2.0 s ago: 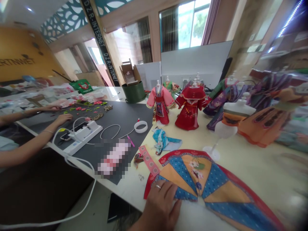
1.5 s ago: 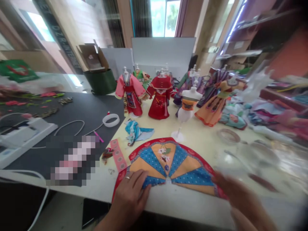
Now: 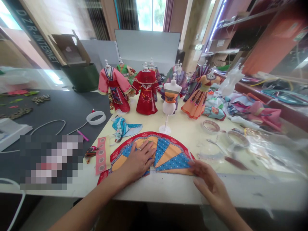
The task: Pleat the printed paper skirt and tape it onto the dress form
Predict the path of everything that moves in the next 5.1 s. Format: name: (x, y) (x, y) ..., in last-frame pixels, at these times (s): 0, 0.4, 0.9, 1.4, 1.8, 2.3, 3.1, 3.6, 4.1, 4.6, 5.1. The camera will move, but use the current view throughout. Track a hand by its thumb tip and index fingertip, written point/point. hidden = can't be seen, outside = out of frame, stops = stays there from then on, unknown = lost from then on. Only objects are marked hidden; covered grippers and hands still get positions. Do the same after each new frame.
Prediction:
fan-shaped printed paper skirt: (148, 157) (149, 157) (147, 157) (146, 157) (148, 157) (146, 161) (147, 162) (148, 164) (148, 162) (145, 159) (144, 159)
white strip of tape: (192, 157) hidden hidden hidden (190, 171) (185, 181) (184, 173) (186, 168) (191, 168) (207, 164) (213, 163)
left hand: (153, 159)/(157, 149) (158, 159)/(160, 148) (158, 163)/(159, 150) (149, 169)/(153, 159) (149, 186)/(156, 176) (154, 184)/(159, 172) (148, 177)/(153, 171) (137, 170)/(137, 164) (149, 156)/(151, 149) (146, 148)/(145, 140) (203, 193)/(192, 170)
right hand: (196, 177)/(194, 163) (201, 174)/(201, 159) (199, 177)/(198, 162) (207, 177)/(205, 167) (207, 183)/(206, 184) (199, 182)/(201, 190) (195, 174)/(197, 181) (195, 169)/(196, 175) (202, 171)/(203, 177) (216, 169)/(217, 174) (226, 167)/(227, 171)

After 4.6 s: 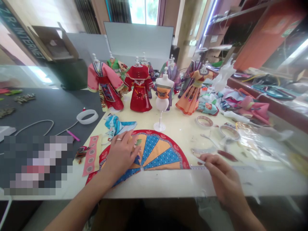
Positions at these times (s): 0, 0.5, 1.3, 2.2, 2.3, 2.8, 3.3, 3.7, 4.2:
white strip of tape: (200, 158) (205, 156) (181, 160) (180, 158) (181, 158) (164, 177) (163, 180) (162, 176) (156, 177)
left hand: (140, 146)/(139, 137) (196, 186)/(186, 164) (137, 177)/(138, 162) (126, 173)/(122, 158) (125, 172)/(123, 158) (155, 177)/(157, 178) (154, 177)/(151, 181) (151, 174)/(149, 181) (144, 181)/(144, 188)
right hand: (208, 162)/(209, 167) (217, 160)/(218, 164) (192, 162)/(193, 168) (191, 160)/(192, 165) (192, 160)/(193, 164) (179, 179)/(182, 184) (178, 178)/(180, 185) (175, 175)/(175, 179) (168, 176)/(172, 183)

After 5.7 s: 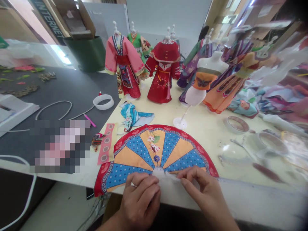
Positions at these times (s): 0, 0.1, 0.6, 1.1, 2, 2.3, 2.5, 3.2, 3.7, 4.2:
left hand: (154, 188)/(161, 189) (155, 188)/(161, 188) (158, 188)/(162, 186) (158, 189)/(163, 185) (159, 188)/(163, 185) (160, 189)/(163, 185) (160, 190)/(165, 184) (164, 192)/(167, 179) (165, 193)/(168, 174) (165, 192)/(168, 176)
right hand: (182, 177)/(191, 188) (181, 176)/(190, 187) (180, 174)/(188, 184) (180, 172)/(188, 183) (180, 171)/(187, 182) (180, 171)/(188, 180) (181, 170)/(187, 180) stops

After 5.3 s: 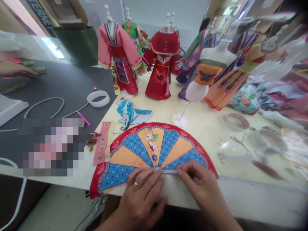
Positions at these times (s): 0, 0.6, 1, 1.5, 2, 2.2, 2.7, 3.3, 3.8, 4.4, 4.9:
left hand: (162, 194)/(166, 179) (163, 196)/(167, 182) (163, 194)/(168, 181) (163, 193)/(168, 181) (163, 194)/(167, 181) (164, 193)/(169, 181) (165, 190)/(170, 180) (162, 185)/(171, 179) (164, 186)/(171, 178) stops
right hand: (179, 169)/(183, 178) (179, 169)/(182, 178) (179, 170)/(182, 178) (179, 171)/(182, 179) (182, 169)/(186, 178) (182, 168)/(187, 177) (186, 168)/(188, 177) (187, 169)/(190, 179) stops

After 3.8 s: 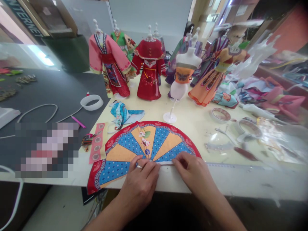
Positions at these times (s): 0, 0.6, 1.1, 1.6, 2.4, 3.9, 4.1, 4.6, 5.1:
left hand: (155, 174)/(162, 167) (156, 174)/(162, 167) (157, 174)/(163, 166) (157, 175)/(163, 166) (161, 176)/(163, 166) (176, 183)/(176, 177) (176, 184)/(176, 170) stops
right hand: (176, 159)/(178, 166) (176, 159)/(179, 167) (177, 159)/(179, 166) (177, 160)/(179, 167) (177, 160)/(178, 166) (178, 160)/(177, 166) (180, 160)/(177, 166) (179, 159)/(178, 167) (187, 157)/(184, 162)

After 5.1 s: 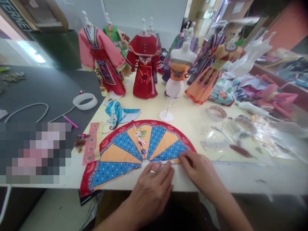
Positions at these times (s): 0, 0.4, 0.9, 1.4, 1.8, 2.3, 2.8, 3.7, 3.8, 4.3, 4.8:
white strip of tape: (165, 162) (166, 162) (165, 163) (165, 163) (165, 163) (165, 163) (165, 163) (164, 163) (163, 163) (163, 159) (168, 150)
left hand: (170, 184)/(175, 169) (181, 195)/(182, 167) (160, 194)/(165, 176) (167, 197)/(164, 170) (163, 196)/(162, 171) (178, 200)/(177, 171) (162, 185)/(160, 165) (146, 162)/(150, 160) (147, 161)/(150, 161) (148, 153)/(149, 157) (162, 160)/(159, 165)
right hand: (183, 156)/(180, 161) (184, 157)/(180, 161) (185, 166)/(177, 161) (174, 175)/(170, 164) (178, 173)/(174, 163) (180, 172)/(174, 164) (181, 171)/(174, 163) (182, 172)/(178, 162) (182, 172)/(177, 163) (179, 167)/(174, 160) (183, 151)/(178, 155)

